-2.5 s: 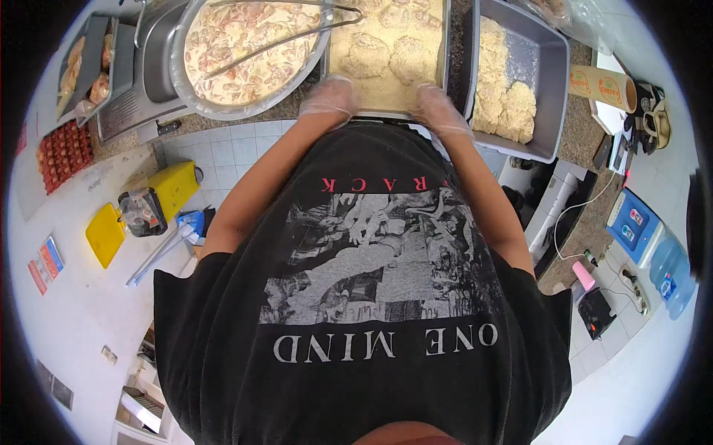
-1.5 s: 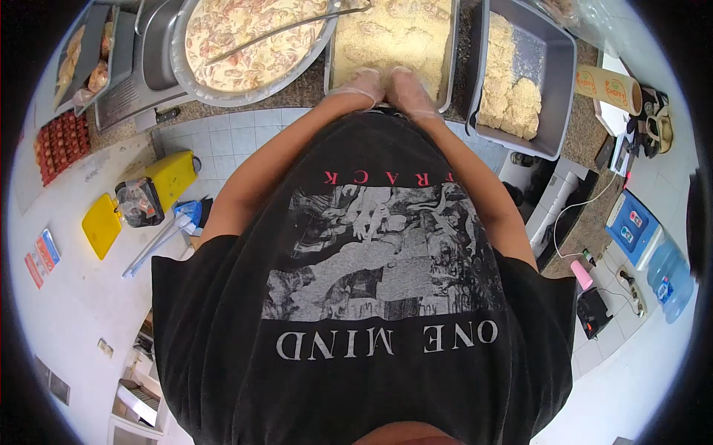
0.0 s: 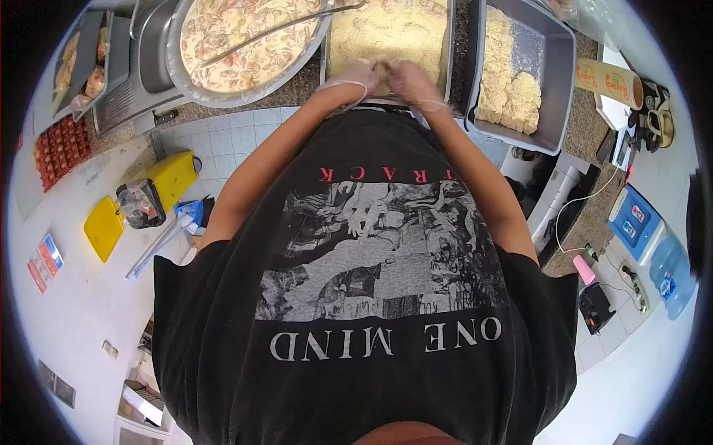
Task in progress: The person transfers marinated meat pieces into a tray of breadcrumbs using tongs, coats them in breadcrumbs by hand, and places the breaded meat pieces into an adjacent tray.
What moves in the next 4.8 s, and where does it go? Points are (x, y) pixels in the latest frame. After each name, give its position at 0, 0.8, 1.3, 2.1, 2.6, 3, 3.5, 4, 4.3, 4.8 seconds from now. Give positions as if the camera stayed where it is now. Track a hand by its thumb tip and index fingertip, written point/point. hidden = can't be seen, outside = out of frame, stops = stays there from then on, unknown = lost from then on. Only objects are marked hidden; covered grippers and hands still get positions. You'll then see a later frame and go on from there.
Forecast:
breaded meat piece: hidden hidden hidden (403, 33) (413, 40) (459, 51) (530, 81) (517, 79) (520, 78) (528, 80)
left hand: (377, 74)/(375, 68) (381, 68)/(376, 28) (382, 73)/(369, 46) (361, 74)/(355, 48) (360, 72)/(352, 47) (359, 71)/(351, 51) (363, 80)/(354, 59) (365, 82)/(357, 64) (359, 79)/(356, 58) (342, 80)/(336, 61)
right hand: (387, 72)/(386, 66) (394, 60)/(404, 39) (402, 70)/(408, 63) (415, 37)/(409, 25) (427, 32)/(415, 28) (477, 46)/(477, 43) (535, 77)/(527, 66) (523, 77)/(520, 65) (525, 75)/(524, 67) (404, 67)/(404, 66)

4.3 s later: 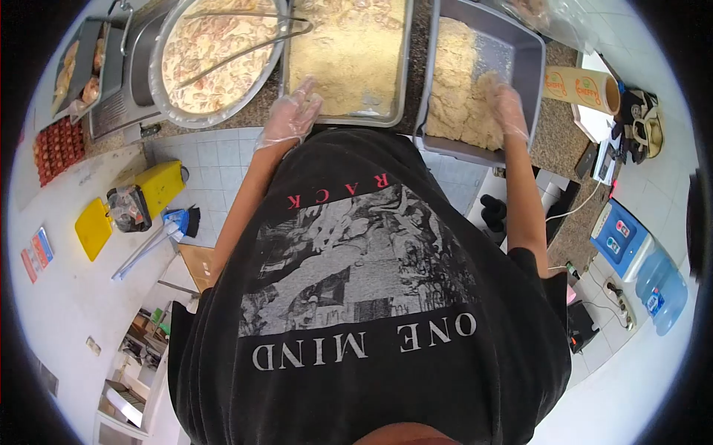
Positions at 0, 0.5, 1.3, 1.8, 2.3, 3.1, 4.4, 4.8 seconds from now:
breaded meat piece: hidden hidden hidden hidden hidden (328, 59) (495, 58) (490, 75)
left hand: (312, 102)/(310, 81) (296, 104)/(292, 85) (305, 99)/(307, 83) (311, 103)/(311, 87) (302, 102)/(304, 85) (295, 106)/(296, 87) (311, 102)/(316, 86) (326, 113)/(322, 94)
right hand: (491, 89)/(491, 81) (363, 87)/(363, 86) (502, 90)/(501, 88) (503, 86)/(500, 88) (480, 107)/(479, 104) (320, 57)/(336, 44) (500, 52)/(505, 45) (492, 79)/(497, 78)

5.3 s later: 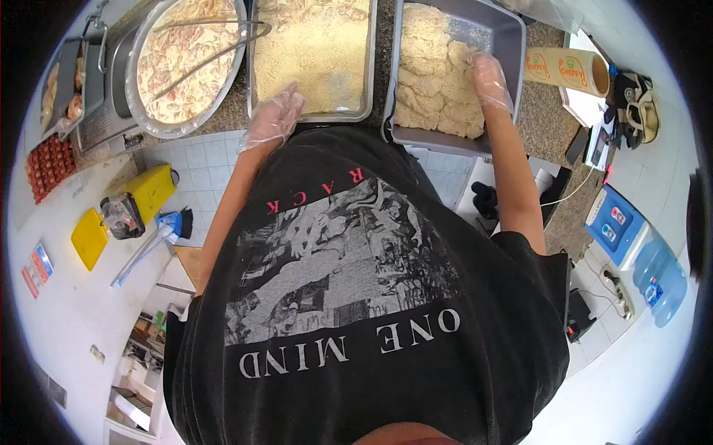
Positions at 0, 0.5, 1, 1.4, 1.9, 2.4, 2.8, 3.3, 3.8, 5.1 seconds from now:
left hand: (297, 100)/(294, 88) (303, 77)/(294, 72) (298, 83)/(296, 64) (287, 58)/(270, 38) (293, 88)/(292, 72) (278, 54)/(263, 35) (286, 82)/(291, 73) (328, 36)/(326, 20) (288, 73)/(294, 61) (289, 48)/(289, 34)
right hand: (473, 61)/(470, 56) (333, 61)/(344, 51) (320, 82)/(327, 63) (332, 48)/(348, 34) (329, 85)/(323, 68) (300, 42)/(311, 22) (329, 81)/(322, 75) (336, 34)/(346, 20) (328, 73)/(322, 58) (342, 37)/(344, 25)

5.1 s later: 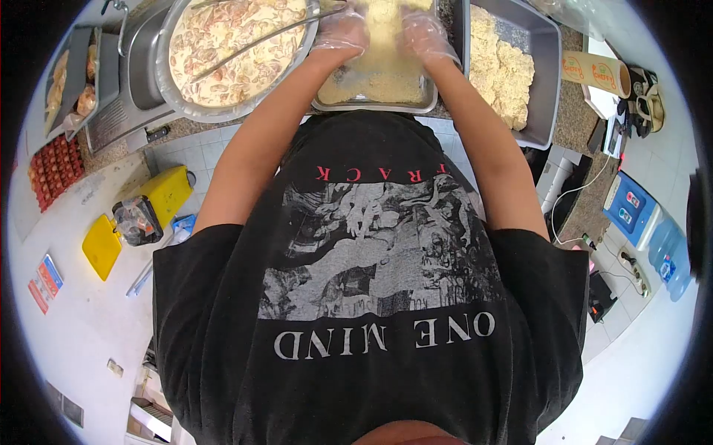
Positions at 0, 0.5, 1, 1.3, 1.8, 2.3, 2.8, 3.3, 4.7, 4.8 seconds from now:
left hand: (360, 33)/(356, 20) (356, 51)/(353, 20) (367, 66)/(363, 39) (365, 67)/(355, 54) (362, 60)/(353, 25) (353, 43)/(349, 34) (363, 27)/(356, 33) (354, 85)/(347, 77) (355, 54)/(347, 35) (349, 69)/(340, 56)
right hand: (406, 29)/(406, 18) (379, 65)/(391, 34) (371, 58)/(384, 39) (370, 59)/(385, 46) (376, 55)/(393, 37) (394, 50)/(396, 44) (403, 28)/(406, 16) (395, 89)/(401, 73) (396, 55)/(403, 41) (397, 74)/(407, 63)

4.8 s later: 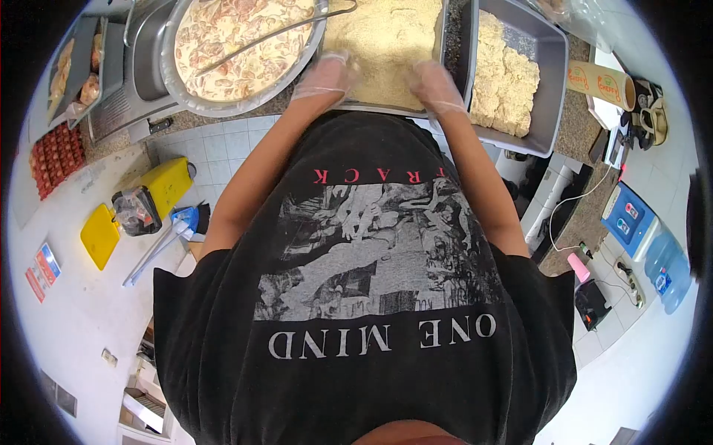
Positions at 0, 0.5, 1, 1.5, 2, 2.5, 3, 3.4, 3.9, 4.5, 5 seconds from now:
breaded meat piece: hidden hidden hidden hidden hidden (397, 47) (411, 38) (393, 45) (422, 41) (515, 49) (521, 54)
left hand: (354, 69)/(346, 56) (389, 46)/(380, 30) (376, 69)/(365, 33) (373, 68)/(370, 33) (372, 60)/(366, 47) (368, 67)/(361, 42) (352, 65)/(346, 43) (353, 63)/(345, 43) (355, 68)/(344, 50) (368, 74)/(347, 64) (378, 67)/(361, 55)
right hand: (403, 76)/(413, 66) (404, 47)/(412, 26) (388, 66)/(399, 39) (386, 62)/(403, 35) (391, 38)/(401, 14) (399, 37)/(404, 31) (419, 46)/(420, 35) (398, 38)/(400, 36) (435, 35)/(431, 28) (523, 51)/(522, 50) (536, 46)/(530, 44)

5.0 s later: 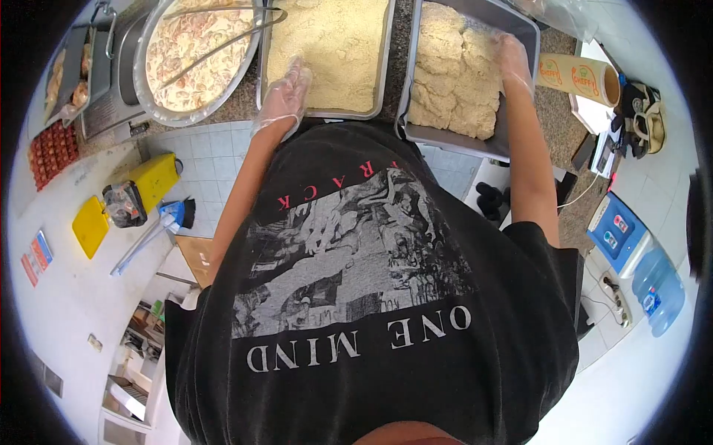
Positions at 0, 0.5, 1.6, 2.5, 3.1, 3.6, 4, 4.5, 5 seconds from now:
breaded meat piece: hidden hidden (336, 46) (493, 22) (476, 30) stops
left hand: (307, 74)/(298, 62) (284, 77)/(281, 60) (277, 79)/(277, 65) (292, 82)/(289, 74) (301, 75)/(296, 67) (297, 68)/(297, 63) (283, 108)/(287, 105) (284, 108)/(285, 101) (327, 90)/(329, 79)
right hand: (498, 37)/(493, 36) (346, 31)/(350, 17) (339, 31)/(334, 29) (496, 22)/(497, 17) (488, 26)/(491, 23) (341, 61)/(341, 52) (341, 110)/(339, 108) (342, 108)/(341, 105) (352, 64)/(354, 62)

